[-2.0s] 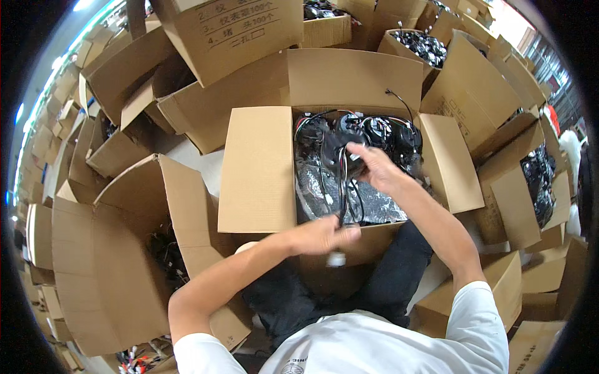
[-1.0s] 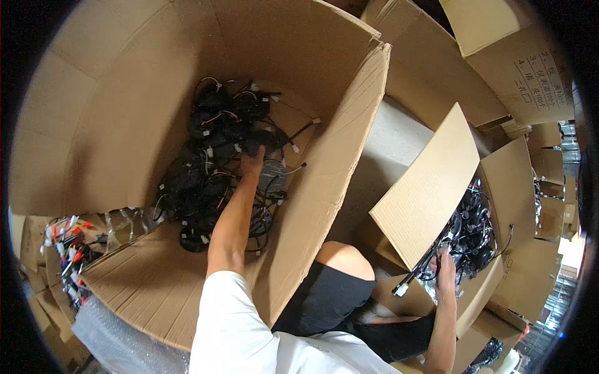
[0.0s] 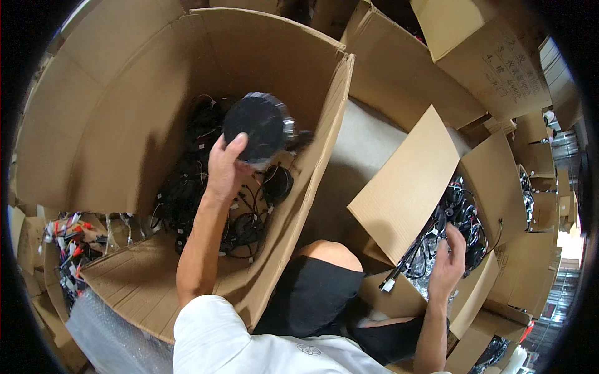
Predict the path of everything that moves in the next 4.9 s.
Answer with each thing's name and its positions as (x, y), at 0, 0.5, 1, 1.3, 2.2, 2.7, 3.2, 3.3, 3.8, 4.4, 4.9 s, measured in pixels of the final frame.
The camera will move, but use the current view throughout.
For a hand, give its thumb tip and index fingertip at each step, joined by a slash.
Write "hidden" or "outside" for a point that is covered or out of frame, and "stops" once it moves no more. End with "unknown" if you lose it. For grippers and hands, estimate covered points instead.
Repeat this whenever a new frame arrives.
black round gauge with wires: (256, 128) (433, 165) (448, 226) (484, 201) (527, 302) (506, 268) (431, 234) (422, 233) hidden hidden hidden
black round gauge with wires: (276, 183) (276, 183) (266, 175) (282, 122) (530, 337) (511, 293) hidden hidden hidden hidden hidden
black round gauge with wires: hidden hidden hidden hidden hidden hidden hidden hidden (248, 231) (248, 241) (223, 208)
left hand: (248, 135)/(253, 129) (277, 157)/(285, 143) (261, 171)/(255, 158) (242, 85)/(253, 85) (536, 277)/(527, 263) (501, 281)/(502, 253) (384, 162)/(372, 143) (261, 111)/(268, 105) (227, 203)/(218, 204) (256, 245)/(249, 222) (237, 217)/(225, 204)
right hand: (438, 242)/(445, 228) (467, 197)/(467, 184) (482, 260)/(484, 251) (509, 266)/(516, 257) (515, 292)/(518, 265) (513, 285)/(503, 258) (445, 235)/(431, 244) (440, 233)/(431, 238) (456, 247)/(452, 252) (443, 282)/(442, 286) (440, 284)/(438, 284)

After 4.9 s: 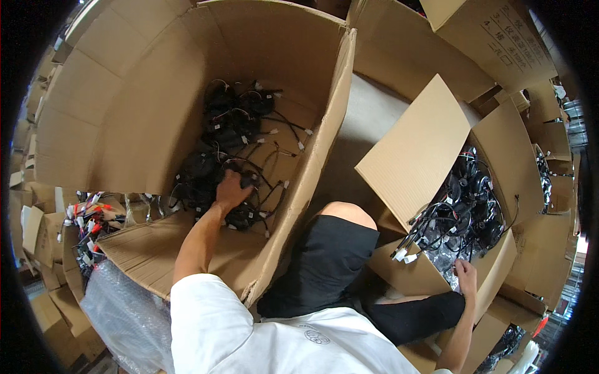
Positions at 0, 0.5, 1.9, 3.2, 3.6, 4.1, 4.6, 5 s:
black round gauge with wires: (241, 182) (228, 173) (499, 220) (495, 257) (525, 246) (454, 224) hidden hidden
black round gauge with wires: hidden hidden (486, 171) (495, 246) (520, 250) hidden hidden hidden
left hand: (255, 191)/(244, 179) (233, 165)/(222, 171) (500, 189)/(491, 134) (504, 246)/(498, 233) (516, 252)/(514, 240) (391, 86)/(390, 73) (219, 150)/(214, 148) (230, 156)/(229, 138)
right hand: (458, 262)/(456, 263) (453, 257)/(449, 259) (508, 223)/(499, 207) (510, 255)/(500, 235) (534, 259)/(523, 239) (471, 228)/(462, 227) (475, 251)/(476, 250) (467, 271)/(467, 271)

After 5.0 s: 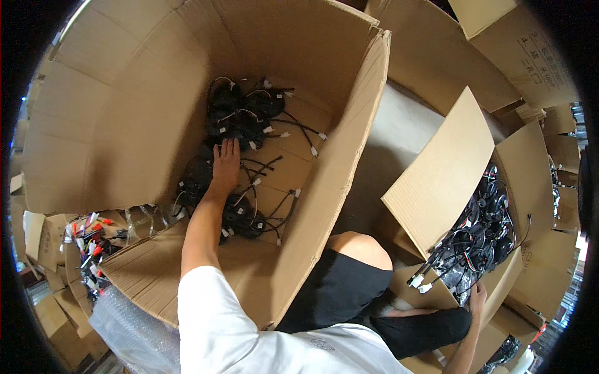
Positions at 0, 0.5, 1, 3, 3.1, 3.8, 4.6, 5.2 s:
black round gauge with wires: hidden (229, 247) hidden (500, 362) (499, 358) hidden (511, 327) (507, 298)
black round gauge with wires: hidden (238, 179) hidden (442, 306) (439, 300) (434, 341) hidden hidden
left hand: (233, 160)/(232, 141) (207, 139)/(207, 169) unknown
right hand: (474, 283)/(474, 282) (477, 274)/(473, 281) (435, 354)/(544, 278) (494, 272)/(492, 264) (494, 271)/(492, 263) (479, 292)/(446, 277) (499, 291)/(491, 288) (488, 271)/(481, 265)

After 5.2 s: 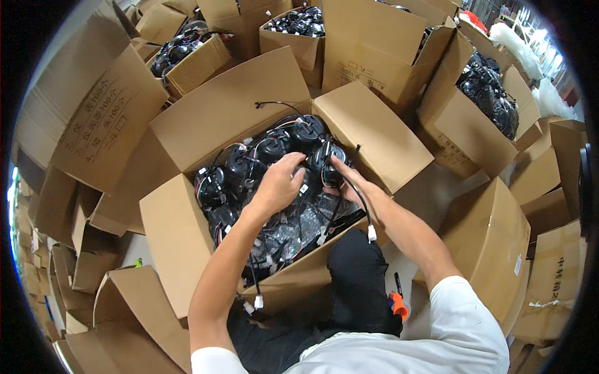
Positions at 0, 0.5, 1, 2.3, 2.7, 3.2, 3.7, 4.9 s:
black round gauge with wires: hidden hidden hidden (203, 333) outside outside (239, 282) (218, 271)
black round gauge with wires: hidden hidden hidden hidden outside hidden hidden (260, 196)
left hand: (302, 171)/(302, 156) (290, 154)/(290, 136) (138, 273)/(127, 259) (198, 338)/(198, 341) (133, 369)/(145, 373) outside/(131, 370) (230, 313)/(206, 281) (203, 282)/(206, 271)
right hand: (332, 157)/(325, 166) (335, 158)/(334, 178) (330, 161)/(334, 136) (333, 198)/(346, 201) (296, 217)/(296, 204) (153, 364)/(141, 348) (222, 227)/(240, 237) (312, 107)/(294, 163)

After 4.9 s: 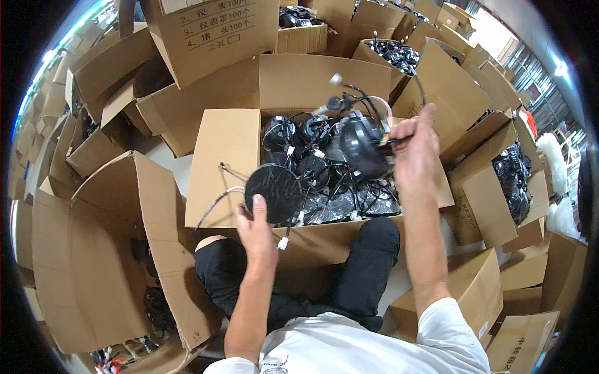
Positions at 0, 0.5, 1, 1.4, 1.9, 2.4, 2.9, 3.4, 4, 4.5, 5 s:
black round gauge with wires: (272, 194) (281, 197) (310, 224) (330, 204) (348, 179) (375, 167) hidden hidden hidden hidden hidden
black round gauge with wires: (361, 145) (287, 189) (305, 207) (316, 186) (342, 163) (367, 154) (308, 203) hidden hidden hidden hidden
black round gauge with wires and keys: hidden hidden hidden hidden hidden hidden hidden (184, 269) (159, 246) (118, 222) (115, 224)
black round gauge with wires and keys: hidden hidden hidden hidden hidden hidden hidden (147, 269) (147, 269) (143, 271) (138, 262)
left hand: (256, 194)/(256, 191) (279, 200)/(264, 190) (308, 219)/(306, 181) (330, 184)/(316, 151) (336, 175)/(335, 143) (296, 213)/(290, 208) (165, 188)/(163, 177) (184, 285)/(178, 288) (155, 244)/(157, 243) (142, 253)/(139, 255) (145, 268)/(143, 267)
right hand: (424, 111)/(397, 135) (329, 180)/(308, 205) (407, 129)/(376, 119) (350, 173)/(316, 162) (390, 157)/(353, 139) (372, 156)/(376, 144) (304, 194)/(305, 200) (324, 199)/(329, 201) (192, 218)/(187, 199) (126, 227)/(121, 197) (117, 228)/(120, 199)

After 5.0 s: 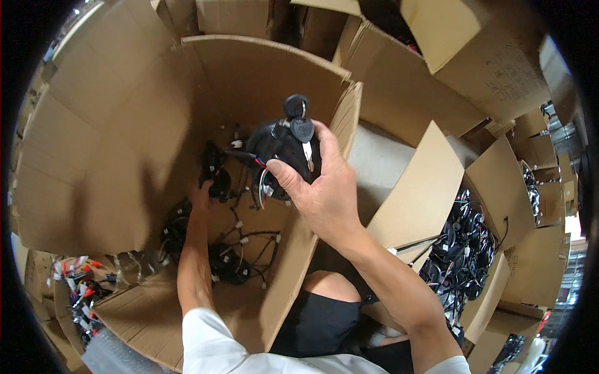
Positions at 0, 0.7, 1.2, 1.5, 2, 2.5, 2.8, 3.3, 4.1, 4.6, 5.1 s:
black round gauge with wires and keys: (284, 161) (545, 274) (499, 336) (489, 352) (524, 328) (513, 305) (450, 299) (442, 294) hidden hidden hidden
black round gauge with wires and keys: (210, 166) (350, 201) (494, 351) (502, 352) (523, 349) (507, 310) hidden hidden hidden hidden hidden
black round gauge with wires: (220, 157) (220, 157) (220, 157) (220, 157) (220, 157) (220, 157) (220, 157) (220, 157) (223, 164) (237, 212) (353, 201)
black round gauge with wires: (256, 150) (256, 150) (256, 150) (256, 150) (256, 150) (256, 150) (256, 150) (256, 150) (256, 150) (255, 184) (285, 305)
left hand: (214, 179)/(210, 173) (272, 177)/(307, 140) (487, 321)/(508, 309) (496, 343)/(498, 303) (534, 321)/(534, 288) (442, 303)/(445, 301) (447, 294)/(443, 286) (264, 147)/(257, 155) (244, 162)/(235, 146) (235, 198)/(231, 200) (309, 243)/(284, 243)
right hand: (277, 165)/(312, 126) (557, 268)/(554, 233) (521, 311)/(515, 293) (503, 338)/(515, 313) (540, 325)/(534, 294) (521, 301)/(512, 288) (454, 288)/(442, 290) (448, 288)/(447, 280) (457, 297)/(458, 293) (450, 290)/(449, 285) (465, 281)/(492, 260)

